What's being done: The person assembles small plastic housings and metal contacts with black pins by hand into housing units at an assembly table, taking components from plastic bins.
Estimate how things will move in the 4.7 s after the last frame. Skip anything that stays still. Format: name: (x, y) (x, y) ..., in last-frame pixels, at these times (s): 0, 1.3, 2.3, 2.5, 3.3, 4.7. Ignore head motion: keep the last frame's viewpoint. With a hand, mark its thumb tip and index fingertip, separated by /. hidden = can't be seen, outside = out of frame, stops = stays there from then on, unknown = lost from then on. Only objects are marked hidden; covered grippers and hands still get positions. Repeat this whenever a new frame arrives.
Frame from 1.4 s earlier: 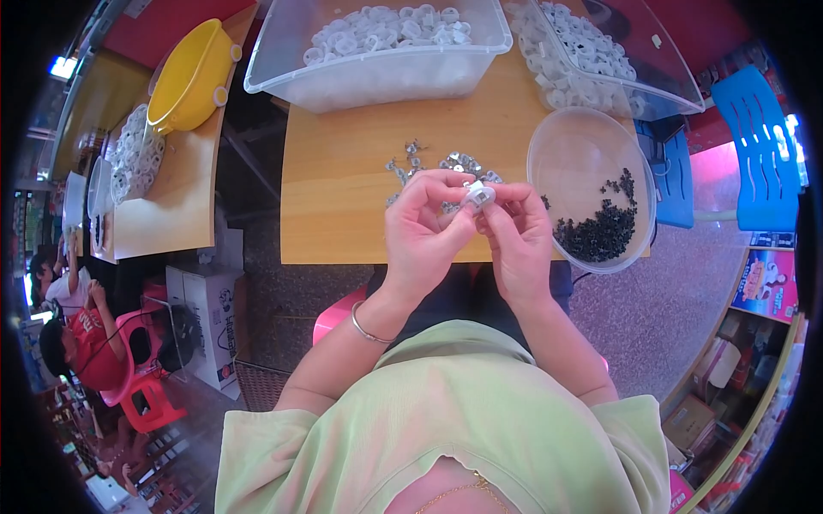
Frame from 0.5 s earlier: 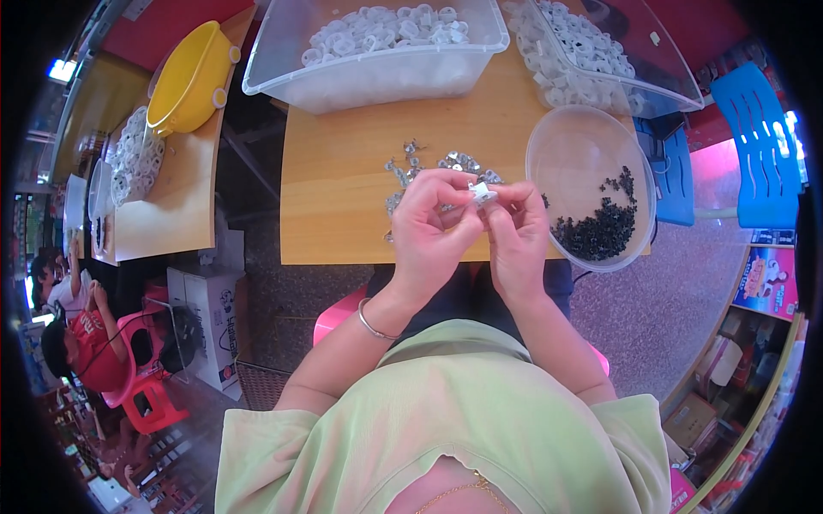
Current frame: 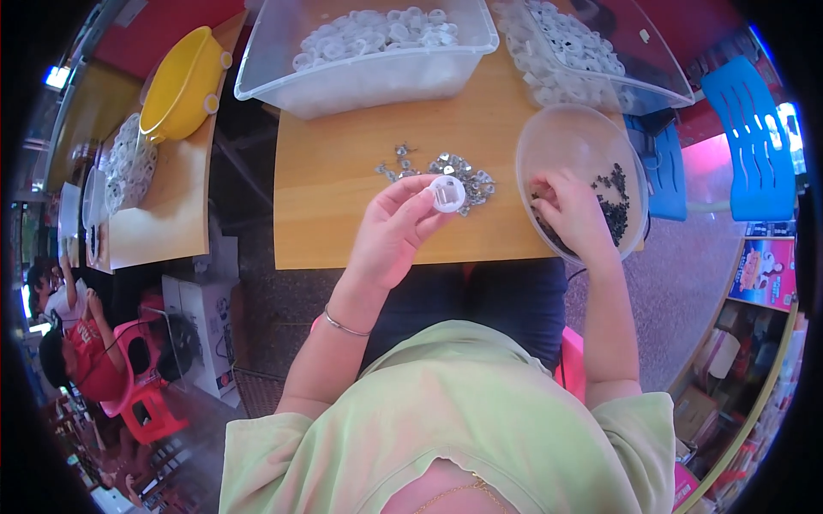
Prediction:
round white plastic housing: (446, 194) (459, 204) (486, 221) (487, 223) (490, 230) (493, 230)
small black pin: hidden hidden (534, 206) (528, 208) (524, 217) (492, 219)
left hand: (430, 189)/(439, 178) (440, 201)/(456, 184) (466, 216)/(485, 196) (465, 216)/(486, 198) (465, 215)/(490, 206) (467, 212)/(493, 208)
right hand: (545, 196)/(545, 181) (550, 197)/(551, 189) (538, 208)/(534, 183) (531, 212)/(528, 192) (523, 226)/(536, 207) (507, 215)/(510, 206)

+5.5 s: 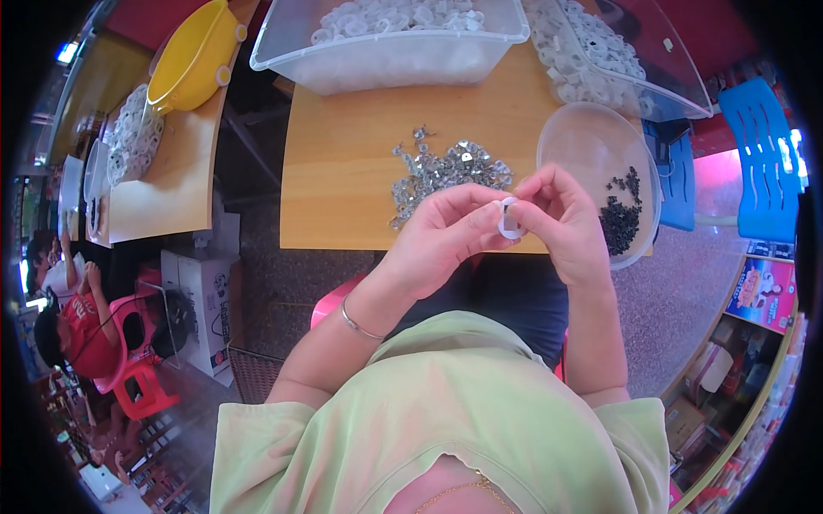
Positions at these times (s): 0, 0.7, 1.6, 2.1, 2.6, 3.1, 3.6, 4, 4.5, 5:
round white plastic housing: (511, 218) (502, 196) (504, 215) (497, 224) (507, 206) (515, 197) (500, 199) stops
small black pin: (507, 207) hidden hidden hidden hidden hidden hidden hidden hidden (495, 190)
left hand: (499, 204)/(517, 200) (493, 210)/(493, 197) (489, 230)/(492, 226) (491, 241)/(487, 238) (500, 227)/(495, 225) (505, 220)/(502, 214) (497, 214)/(489, 203) (494, 215)/(485, 197) (488, 211)/(484, 189) (485, 206)/(487, 182)
right hand: (519, 204)/(526, 190) (511, 204)/(522, 185) (507, 224)/(528, 212) (500, 235)/(526, 229) (510, 213)/(532, 196) (517, 207)/(533, 180) (512, 208)/(525, 191) (509, 217)/(520, 204) (511, 212)/(519, 201) (524, 200)/(521, 183)

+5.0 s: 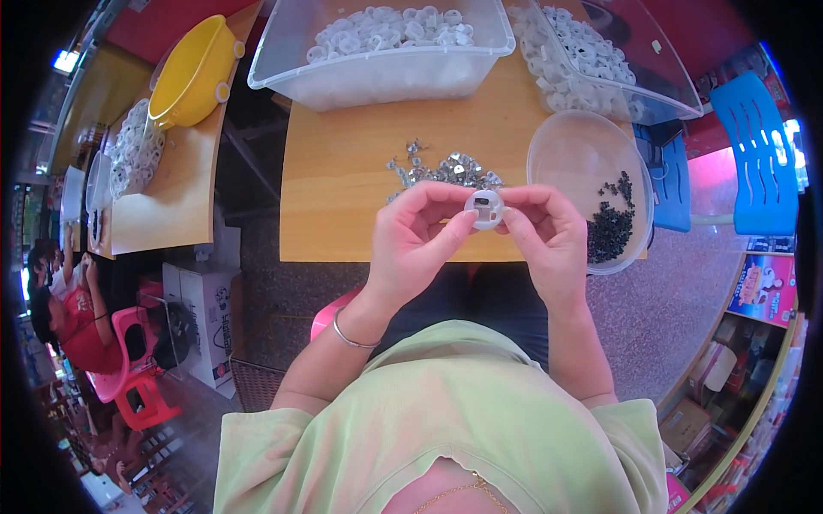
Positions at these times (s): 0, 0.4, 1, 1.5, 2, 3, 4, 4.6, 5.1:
round white plastic housing: (485, 209) (486, 206) (480, 207) (481, 209) (480, 209) (602, 78) hidden hidden hidden
large translucent plastic bin: (382, 44) (382, 44) (382, 44) (382, 44) (382, 44) (382, 44) (382, 44) (380, 13) (351, 10)
left hand: (474, 216)/(475, 193) (480, 216)/(479, 188) (484, 210)/(474, 192) (490, 216)/(473, 196) (490, 215)/(472, 196) (465, 221)/(458, 182) (372, 25)/(356, 2) (281, 58)/(280, 39) (272, 85)/(261, 58)
right hand: (511, 209)/(508, 192) (506, 213)/(508, 191) (501, 213)/(502, 196) (500, 213)/(502, 199) (501, 213)/(501, 199) (615, 87)/(613, 71) (475, 234)/(471, 214) (410, 43)/(410, 5) (346, 73)/(340, 23)

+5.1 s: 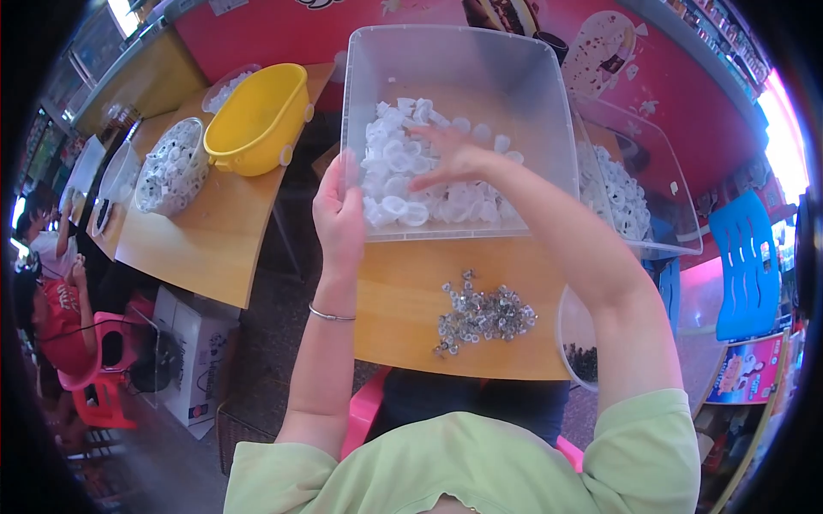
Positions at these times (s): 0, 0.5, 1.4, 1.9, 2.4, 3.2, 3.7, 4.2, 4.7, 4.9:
handful of white plastic housings: hidden (419, 169) (434, 151) (488, 116) (540, 279) (420, 266) (429, 271) (487, 299) stops
left hand: (361, 183)/(354, 147) (360, 186)/(353, 151) (360, 180)/(354, 144) (365, 141)/(368, 127) (344, 129)/(343, 121) (378, 240)/(398, 220) (385, 220)/(409, 215) (418, 233)/(426, 228) (454, 258)/(452, 244) (477, 261)/(480, 245)
right hand: (422, 186)/(422, 129) (411, 199)/(414, 139) (434, 175)/(430, 132) (471, 122)/(466, 85) (506, 270)/(483, 208) (417, 275)/(403, 243) (425, 277)/(410, 243) (571, 305)/(569, 277) (591, 344)/(592, 326) (581, 348)/(584, 331)

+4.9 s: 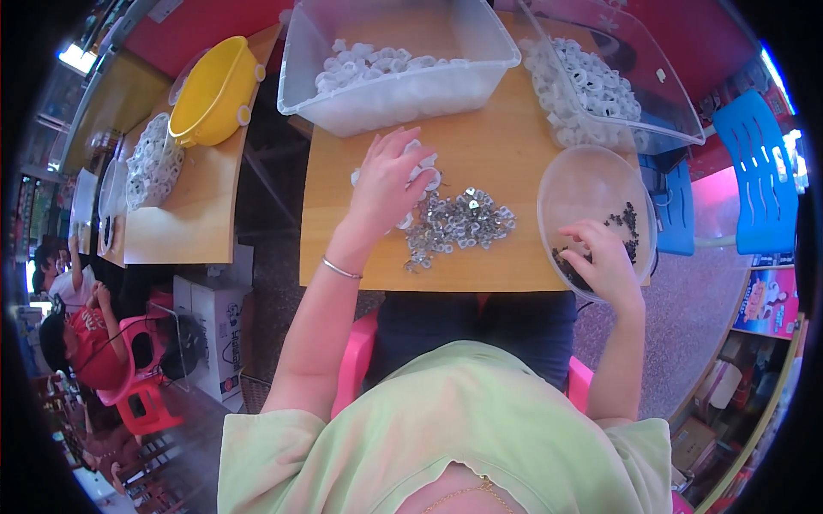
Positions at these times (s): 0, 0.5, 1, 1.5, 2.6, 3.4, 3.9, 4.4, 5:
round white plastic housing: hidden hidden (428, 177) (423, 164) (449, 224) (457, 236) (462, 245) (477, 251) (483, 248)
small metal contact: hidden hidden hidden (513, 221) (535, 225) (528, 234) (513, 238) (487, 253) (486, 252)
left hand: (431, 165)/(432, 148) (430, 180)/(441, 168) (428, 180)/(434, 168) (427, 164)/(426, 152) (434, 206)/(457, 202) (450, 235)/(456, 208) (451, 248)/(457, 224) (466, 268)/(464, 241) (474, 266)/(475, 226)
right hand: (572, 251)/(572, 231) (523, 228)/(515, 218) (517, 217)/(513, 212) (525, 206)/(517, 203) (554, 204)/(535, 200) (539, 225)/(539, 209) (518, 248)/(526, 236) (492, 261)/(502, 254) (492, 262)/(500, 252)

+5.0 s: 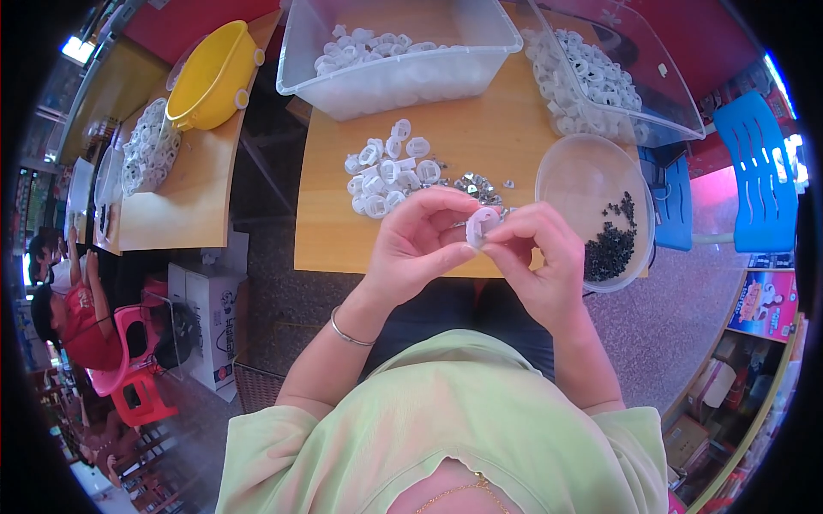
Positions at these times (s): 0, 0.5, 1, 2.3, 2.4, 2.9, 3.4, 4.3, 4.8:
round white plastic housing: (482, 229) (484, 229) (484, 231) (487, 222) (480, 221) (476, 207) (472, 206) (480, 204) (480, 204)
small metal contact: (485, 233) hidden hidden hidden hidden (478, 210) hidden hidden hidden
left hand: (473, 247)/(474, 206) (479, 251)/(482, 214) (477, 254)/(484, 224) (480, 241)/(485, 218) (472, 243)/(475, 211) (464, 211)/(478, 181) (477, 212)/(485, 180) (484, 207)/(494, 183) (483, 208)/(494, 182)
right hand: (491, 243)/(500, 233) (492, 236)/(500, 229) (488, 237)/(502, 227) (489, 216)/(488, 194) (483, 216)/(481, 192) (495, 209)/(494, 186) (493, 209)/(494, 197) stops

